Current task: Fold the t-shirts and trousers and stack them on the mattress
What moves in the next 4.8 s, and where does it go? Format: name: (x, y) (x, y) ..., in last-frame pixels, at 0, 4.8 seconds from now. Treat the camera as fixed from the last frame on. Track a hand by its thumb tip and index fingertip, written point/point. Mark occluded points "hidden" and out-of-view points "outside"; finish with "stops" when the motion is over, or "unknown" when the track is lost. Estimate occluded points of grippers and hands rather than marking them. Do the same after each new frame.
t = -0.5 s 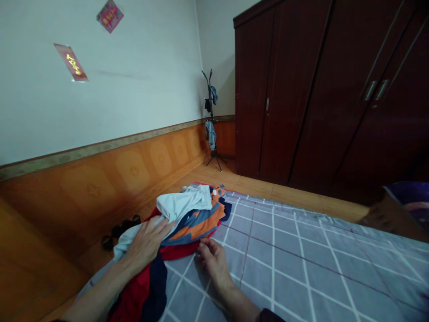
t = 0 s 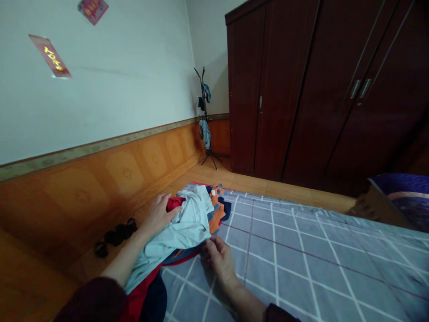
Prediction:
light grey t-shirt: (178, 228) outside
left hand: (181, 209)/(177, 198) (243, 220)/(244, 216)
right hand: (206, 238)/(203, 242) (428, 230)/(418, 215)

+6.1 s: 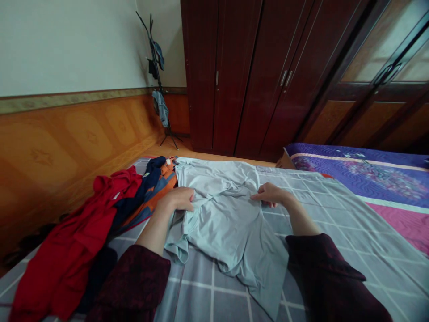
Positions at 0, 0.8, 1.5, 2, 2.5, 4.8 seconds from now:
light grey t-shirt: (225, 210) (222, 192) (230, 184) (228, 190) (220, 196) (276, 158)
left hand: (190, 210)/(191, 205) (185, 201)/(188, 196) (194, 203)/(199, 189) (215, 241)/(215, 220) (182, 190)/(186, 190) (129, 3)/(132, 44)
right hand: (252, 201)/(261, 200) (207, 235)/(204, 227) (267, 174)/(269, 174) (265, 171)/(267, 179) (231, 198)/(236, 194) unknown

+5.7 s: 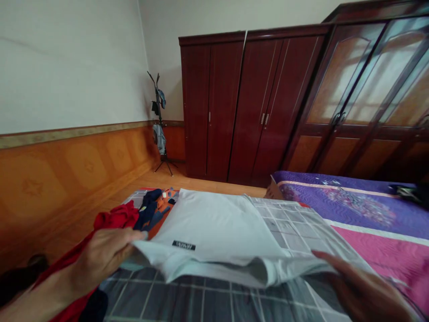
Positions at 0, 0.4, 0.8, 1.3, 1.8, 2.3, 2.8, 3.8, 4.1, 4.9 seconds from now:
light grey t-shirt: (218, 234) (213, 266) (210, 256) (210, 256) (217, 234) (214, 231) (216, 237) (215, 241) (213, 242) (216, 247)
left hand: (138, 246)/(143, 239) (137, 301)/(138, 306) unknown

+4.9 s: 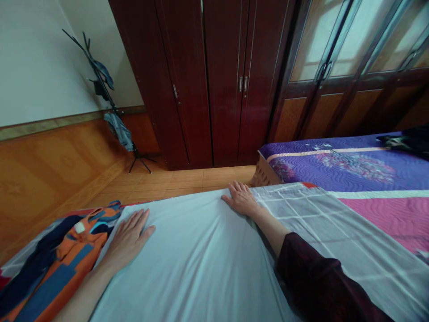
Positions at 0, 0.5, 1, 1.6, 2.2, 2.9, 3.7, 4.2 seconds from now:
light grey t-shirt: (198, 264) (198, 264) (198, 264) (188, 320) outside outside outside outside
left hand: (151, 226)/(149, 211) (151, 223)/(145, 209) (151, 223)/(145, 209) (138, 312)/(153, 262) outside outside outside outside
right hand: (223, 196)/(229, 184) (215, 204)/(219, 189) (230, 206)/(236, 192) (287, 291)/(287, 299) outside outside (268, 305)/(264, 267) (247, 252)/(249, 236)

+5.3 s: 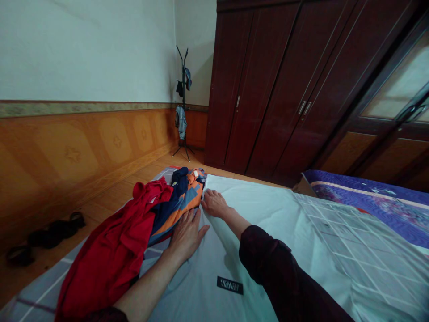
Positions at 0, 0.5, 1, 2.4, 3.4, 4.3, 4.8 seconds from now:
light grey t-shirt: (245, 246) (248, 256) (248, 256) (262, 276) (261, 272) (258, 269) (259, 267)
left hand: (207, 225)/(199, 209) (204, 226)/(198, 211) (203, 228)/(200, 214) outside (342, 285)/(328, 282) (335, 313)/(350, 293) outside
right hand: (201, 202)/(204, 197) (208, 203)/(213, 193) (329, 281)/(323, 259) outside outside outside (357, 286)/(350, 286)

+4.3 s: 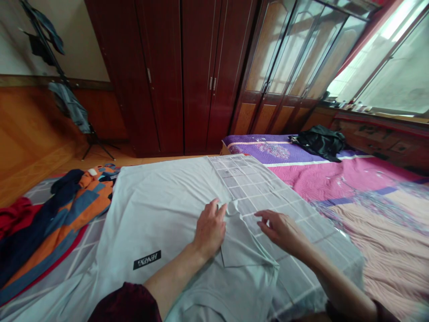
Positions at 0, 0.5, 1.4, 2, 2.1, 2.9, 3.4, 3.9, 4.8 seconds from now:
light grey t-shirt: (171, 228) (176, 226) (179, 221) stops
left hand: (221, 223)/(228, 206) (255, 285)/(243, 258) (223, 214)/(223, 210) (255, 263)/(256, 243) (259, 274)/(253, 255) (248, 270)/(247, 260) (276, 264)/(272, 269) (270, 262)/(269, 266) (222, 219)/(220, 215)
right hand: (260, 223)/(254, 217) (237, 199)/(235, 201) (232, 202)/(231, 201) stops

